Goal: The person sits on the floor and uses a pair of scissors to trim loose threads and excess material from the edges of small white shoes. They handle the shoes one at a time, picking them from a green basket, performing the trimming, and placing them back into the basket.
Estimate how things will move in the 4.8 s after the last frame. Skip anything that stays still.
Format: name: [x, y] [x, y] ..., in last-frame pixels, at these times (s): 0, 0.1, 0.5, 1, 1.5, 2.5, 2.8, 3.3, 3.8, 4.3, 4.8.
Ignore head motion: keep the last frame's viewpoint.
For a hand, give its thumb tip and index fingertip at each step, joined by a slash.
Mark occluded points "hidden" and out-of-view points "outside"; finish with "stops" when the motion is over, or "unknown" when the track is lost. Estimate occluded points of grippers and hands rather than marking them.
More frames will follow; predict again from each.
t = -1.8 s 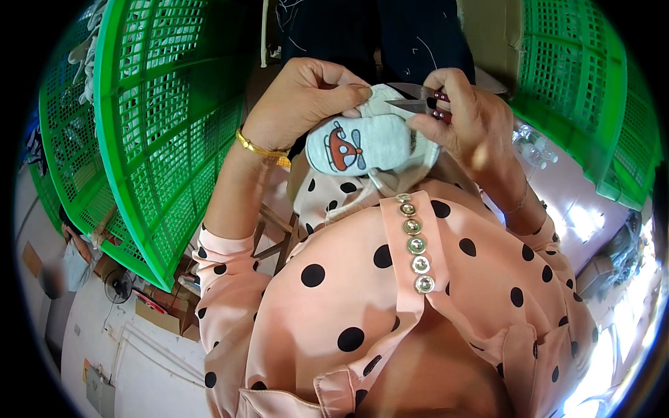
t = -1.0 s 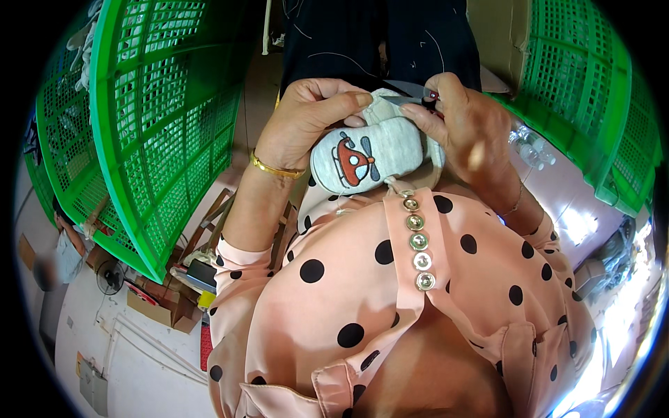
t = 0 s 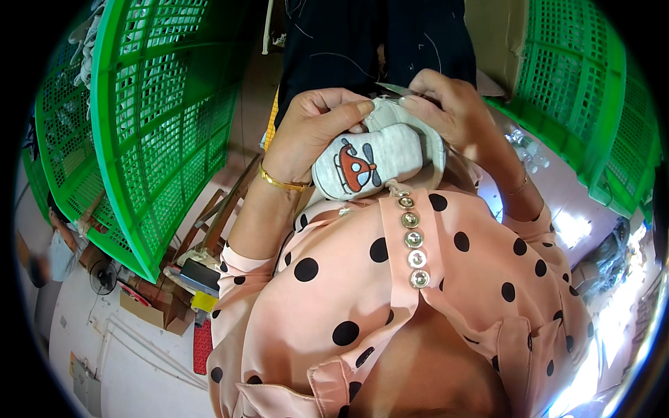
small white shoe with red helicopter print: [378, 152] [378, 150] [380, 150] [382, 149] [382, 148] [386, 149] [387, 148] [401, 142] [397, 137] [413, 132] [422, 112]
red-handled thread scissors: [406, 93] [424, 89] [411, 92] [406, 94] [410, 78] [413, 96] [412, 85] [431, 86] [435, 82] [452, 70] [453, 64]
left hand: [367, 105]/[373, 105] [365, 105]/[371, 104] [366, 105]/[375, 102] [368, 105]/[380, 103] [368, 106]/[380, 102] [375, 110]/[387, 106] [375, 110]/[387, 106] [382, 113]/[382, 93] [331, 63]/[326, 45] [413, 102]/[405, 91] [418, 77]/[409, 73]
right hand: [400, 107]/[418, 100] [416, 108]/[441, 95] [408, 112]/[442, 90] [413, 111]/[441, 86] [408, 99]/[427, 92] [418, 114]/[444, 87] [415, 96]/[433, 96] [412, 110]/[421, 108] [420, 104]/[433, 108] [436, 86]/[445, 90] [433, 79]/[439, 82]

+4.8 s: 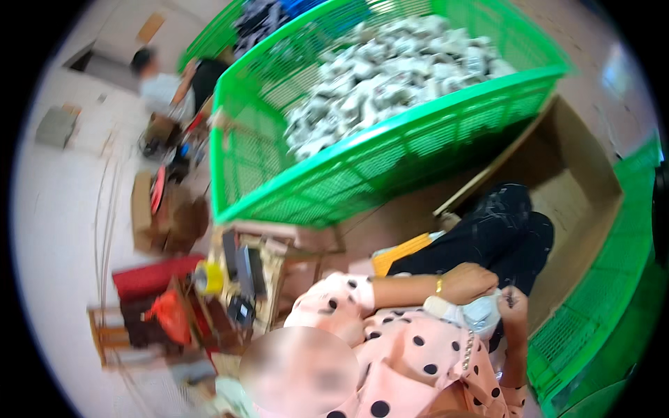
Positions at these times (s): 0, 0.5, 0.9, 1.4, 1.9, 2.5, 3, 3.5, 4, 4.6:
red-handled thread scissors: [510, 297] [491, 294] [503, 289] [494, 296] [491, 297] [494, 296] [496, 301] [494, 299] [492, 302] [499, 302]
left hand: [490, 293]/[487, 289] [479, 292]/[476, 285] [481, 287]/[478, 286] [482, 285]/[477, 287] [481, 288]/[477, 289] [480, 287]/[478, 288] [474, 297]/[484, 285] [477, 299]/[474, 296] [480, 297]/[480, 293] [486, 296]/[488, 293]

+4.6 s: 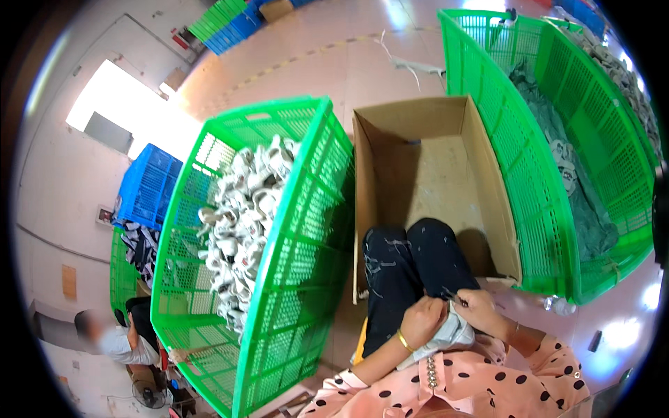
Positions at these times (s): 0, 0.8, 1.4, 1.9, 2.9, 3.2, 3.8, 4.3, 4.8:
small white shoe with red helicopter print: [450, 330] [447, 328] [449, 330] [449, 330] [442, 330] [438, 330] [440, 332] [433, 330] [432, 334]
red-handled thread scissors: [458, 300] [453, 298] [450, 301] [449, 302] [463, 300] [461, 299] [456, 298] [452, 303] [444, 304]
left hand: [444, 308]/[441, 306] [438, 306]/[434, 306] [439, 307]/[435, 306] [439, 308]/[435, 306] [432, 306]/[431, 294] [422, 295]/[423, 295] [424, 300]/[423, 299] [425, 313]/[427, 309] [427, 314]/[429, 313]
right hand: [453, 303]/[463, 302] [458, 303]/[472, 293] [459, 304]/[468, 295] [456, 306]/[467, 300] [452, 309]/[457, 310] [448, 309]/[453, 310] [445, 309]/[450, 307] [444, 316]/[459, 301] [442, 311]/[466, 301]

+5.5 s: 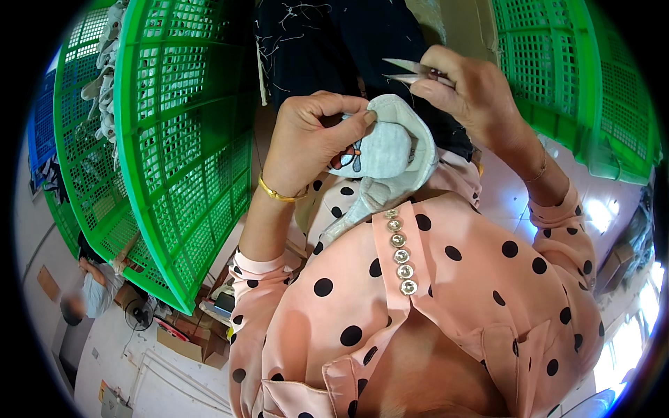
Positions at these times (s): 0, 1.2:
small white shoe with red helicopter print: [385, 146] [381, 51]
red-handled thread scissors: [421, 72] [445, 57]
left hand: [367, 118]/[373, 110] [350, 103]/[349, 88]
right hand: [405, 99]/[429, 83] [409, 81]/[404, 78]

